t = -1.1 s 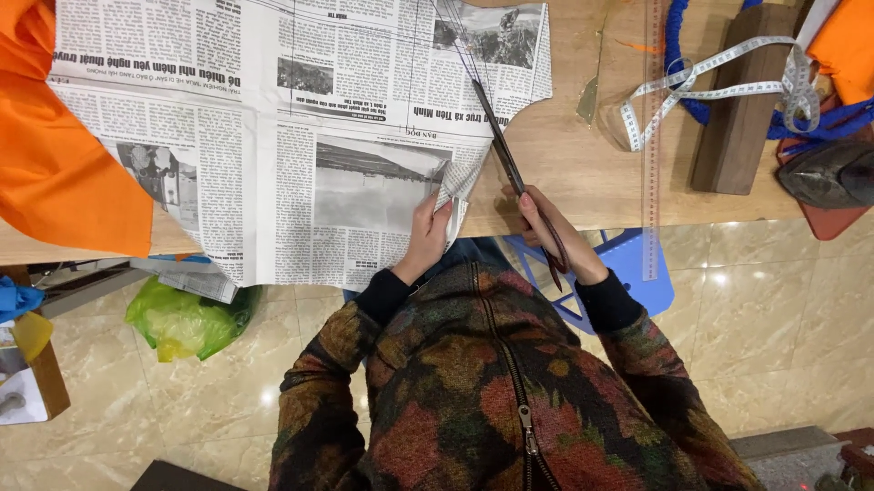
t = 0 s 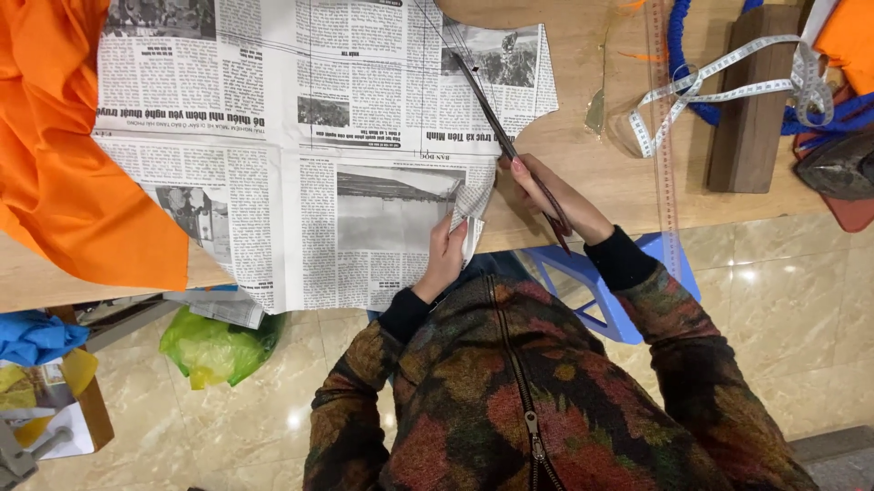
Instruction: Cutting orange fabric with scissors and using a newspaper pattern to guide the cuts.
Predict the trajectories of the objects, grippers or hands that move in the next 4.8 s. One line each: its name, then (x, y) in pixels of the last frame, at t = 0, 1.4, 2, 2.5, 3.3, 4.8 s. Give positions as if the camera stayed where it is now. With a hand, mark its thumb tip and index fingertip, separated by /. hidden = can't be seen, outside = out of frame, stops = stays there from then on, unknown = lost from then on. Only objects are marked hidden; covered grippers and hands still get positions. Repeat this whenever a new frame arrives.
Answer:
large metal tailor's scissors: (505, 145) (485, 102) (471, 81) (459, 65) (455, 58) (626, 70)
left hand: (461, 221)/(473, 206) (466, 220)/(473, 200) (467, 220)/(477, 209) (467, 220)/(477, 222) (467, 218)/(479, 210) (497, 216)/(502, 205)
right hand: (511, 157)/(505, 173) (485, 107)/(487, 128) (468, 84)/(480, 109) (452, 69)/(461, 98) (445, 59)/(451, 82) (604, 118)/(642, 84)

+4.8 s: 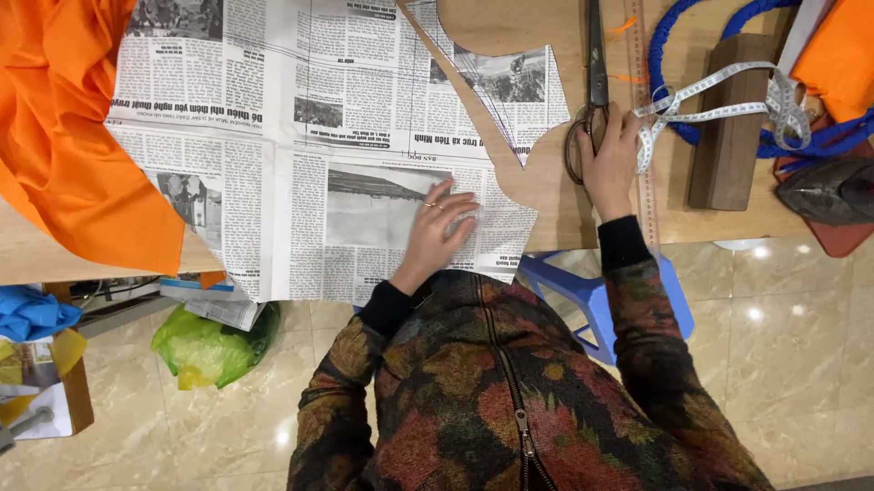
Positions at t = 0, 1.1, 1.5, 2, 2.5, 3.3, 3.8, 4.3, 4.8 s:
large newspaper pattern: (300, 145) (302, 150) (304, 142) (304, 136) (303, 136) (303, 136) (303, 136) (303, 136) (308, 115)
left hand: (473, 217)/(478, 207) (428, 203)/(422, 183) (432, 200)/(423, 177) (432, 190)/(424, 168) (432, 190)/(424, 168) (431, 190)/(423, 168) (431, 190)/(423, 168) (431, 188)/(423, 166) (438, 148)/(428, 123)
right hand: (579, 132)/(613, 101) (556, 185)/(561, 178) stops

